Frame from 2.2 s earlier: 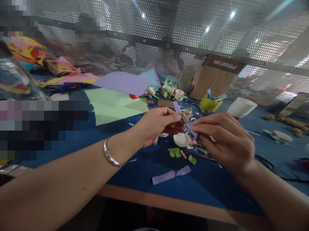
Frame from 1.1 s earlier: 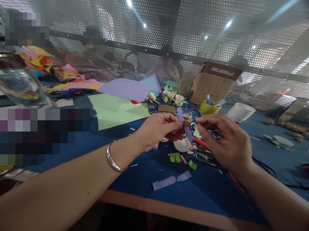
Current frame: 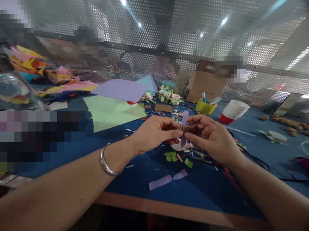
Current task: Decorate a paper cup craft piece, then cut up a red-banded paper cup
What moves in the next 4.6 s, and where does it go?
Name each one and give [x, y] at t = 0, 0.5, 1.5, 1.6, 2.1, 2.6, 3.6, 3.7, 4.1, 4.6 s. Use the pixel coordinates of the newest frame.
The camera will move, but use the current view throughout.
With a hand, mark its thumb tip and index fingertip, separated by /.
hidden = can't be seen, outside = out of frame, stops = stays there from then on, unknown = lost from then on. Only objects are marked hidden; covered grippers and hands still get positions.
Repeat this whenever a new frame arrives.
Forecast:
purple paper strip with cardboard piece: [184, 128] [184, 129] [181, 124] [180, 124] [180, 124] [179, 123] [180, 122] [180, 123] [179, 125] [181, 121]
left hand: [187, 133]/[183, 135] [189, 135]/[183, 136] [186, 129]/[182, 128] [187, 129]/[181, 129] [186, 129]/[180, 132] [185, 129]/[179, 132] [186, 129]/[180, 129] [184, 130]/[180, 128] [184, 132]/[183, 129] [165, 121]/[165, 111]
right hand: [184, 134]/[185, 123] [182, 135]/[184, 125] [182, 133]/[182, 123] [182, 134]/[182, 122] [181, 134]/[181, 124] [181, 134]/[180, 125] [183, 132]/[182, 123] [183, 132]/[182, 124] [187, 129]/[182, 128] [191, 125]/[188, 119]

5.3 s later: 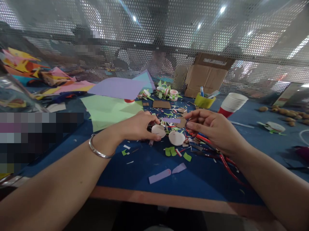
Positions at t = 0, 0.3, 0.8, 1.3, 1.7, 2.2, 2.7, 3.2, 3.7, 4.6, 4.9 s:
purple paper strip with cardboard piece: [178, 121] [176, 131] [174, 137] [173, 137] [173, 138] [175, 139] [174, 138] [176, 138] [177, 135] [173, 140] [172, 136]
white paper cup bottom with red rim: [158, 131] [157, 122] [155, 115] [156, 115] [153, 109] [155, 112] [155, 114] [154, 116] [155, 116] stops
left hand: [161, 139]/[159, 128] [156, 131]/[161, 119] [145, 118]/[163, 110] [147, 117]/[168, 109] [145, 116]/[162, 103] [150, 118]/[165, 107] [153, 122]/[163, 109] [151, 123]/[160, 111] [153, 123]/[162, 110] [155, 123]/[162, 109] [158, 125]/[163, 110]
right hand: [185, 123]/[184, 118] [183, 134]/[181, 132] [183, 137]/[183, 138] [185, 143]/[186, 146] [187, 141]/[181, 142] [189, 140]/[177, 137] [187, 139]/[174, 134] [188, 138]/[177, 134] [187, 131]/[182, 134] [183, 145]/[179, 144] [183, 140]/[179, 141]

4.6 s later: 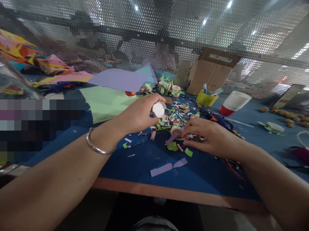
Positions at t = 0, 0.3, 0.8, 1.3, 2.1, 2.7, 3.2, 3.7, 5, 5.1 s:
purple paper strip with cardboard piece: [175, 135] [174, 131] [177, 127] [173, 131] [173, 137] [171, 138] [168, 138] [163, 140] hidden hidden
white paper cup bottom with red rim: [159, 110] [160, 109] [166, 112] [171, 115] [185, 116] [181, 124] [184, 130] [180, 137] stops
white paper cup bottom: [177, 132] [179, 128] [179, 122] [178, 133] [182, 140] [180, 141] [177, 144] [174, 145] hidden hidden
left hand: [157, 117]/[165, 103] [160, 119]/[166, 104] [174, 123]/[170, 107] [181, 126]/[174, 109] [182, 134]/[184, 115] [174, 135]/[183, 118] [171, 135]/[183, 117] [174, 130]/[182, 117] [183, 149]/[187, 120] [183, 149]/[186, 119]
right hand: [185, 141]/[180, 140] [186, 135]/[181, 136] [186, 134]/[185, 136] [184, 135]/[181, 137] [192, 119]/[192, 117] [185, 135]/[188, 130] [186, 144]/[190, 133] [182, 148]/[183, 139] [181, 150]/[180, 139] [181, 150]/[179, 139]

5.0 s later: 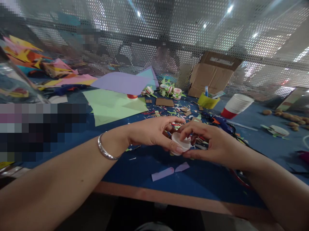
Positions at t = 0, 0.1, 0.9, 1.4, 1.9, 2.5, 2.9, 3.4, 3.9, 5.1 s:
white paper cup bottom with red rim: [181, 142] [181, 141] [180, 141] [178, 140] [177, 133] stops
white paper cup bottom: hidden hidden [175, 152] [174, 150] [173, 146] [171, 141] [173, 142] hidden hidden hidden
left hand: [186, 153]/[189, 123] [185, 152]/[188, 122] [180, 153]/[187, 121] [179, 152]/[186, 122] [185, 143]/[184, 118] [177, 139]/[176, 115] [177, 141]/[176, 113] [177, 147]/[179, 113] [175, 143]/[177, 113] [180, 144]/[179, 115]
right hand: [183, 154]/[182, 142] [184, 154]/[181, 142] [185, 154]/[180, 143] [186, 150]/[178, 141] [186, 143]/[176, 136] [186, 142]/[177, 139] [185, 142]/[178, 137] [183, 144]/[178, 141] [186, 140]/[179, 139] [186, 142]/[179, 141]

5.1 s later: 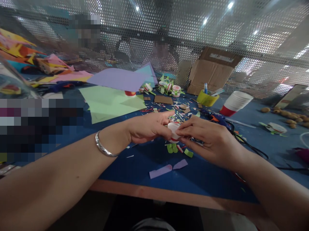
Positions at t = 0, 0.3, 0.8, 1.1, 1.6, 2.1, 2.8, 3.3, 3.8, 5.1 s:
white paper cup bottom with red rim: [174, 130] [173, 131] [173, 132] [176, 121] [177, 119] [174, 122] [175, 128] [175, 122] [175, 122] [182, 125]
white paper cup bottom: hidden hidden [170, 139] [172, 129] [173, 128] [172, 131] [171, 133] [172, 130] [173, 131] [173, 123]
left hand: [178, 142]/[178, 112] [175, 144]/[178, 111] [180, 139]/[182, 115] [181, 125]/[173, 107] [184, 120]/[184, 110] [183, 128]/[184, 117] [178, 127]/[185, 124] [176, 125]/[186, 113] [185, 126]/[189, 116] [189, 140]/[189, 99]
right hand: [184, 140]/[177, 139] [182, 141]/[177, 141] [185, 141]/[176, 143] [186, 131]/[180, 128] [184, 132]/[180, 128] [183, 133]/[181, 135] [182, 137]/[181, 140] [187, 126]/[186, 122] [184, 127]/[185, 129] [187, 121]/[189, 120]

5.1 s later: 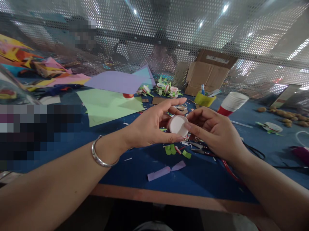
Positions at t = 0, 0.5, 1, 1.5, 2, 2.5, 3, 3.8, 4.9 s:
white paper cup bottom: [170, 125] [173, 125] [174, 126] [178, 124] [178, 125] [177, 127] [177, 127] [175, 123] [175, 121]
left hand: [186, 141]/[186, 100] [188, 141]/[186, 92] [180, 136]/[191, 94] [184, 137]/[187, 118] [182, 137]/[185, 118] [178, 136]/[184, 120] [182, 135]/[186, 118] [183, 124]/[179, 110] [183, 122]/[176, 111]
right hand: [184, 123]/[187, 122] [185, 124]/[187, 121] [177, 132]/[181, 120] [181, 132]/[182, 120] [181, 134]/[182, 122] [182, 132]/[181, 123] [183, 134]/[183, 123] [182, 133]/[180, 118] [183, 132]/[180, 117]

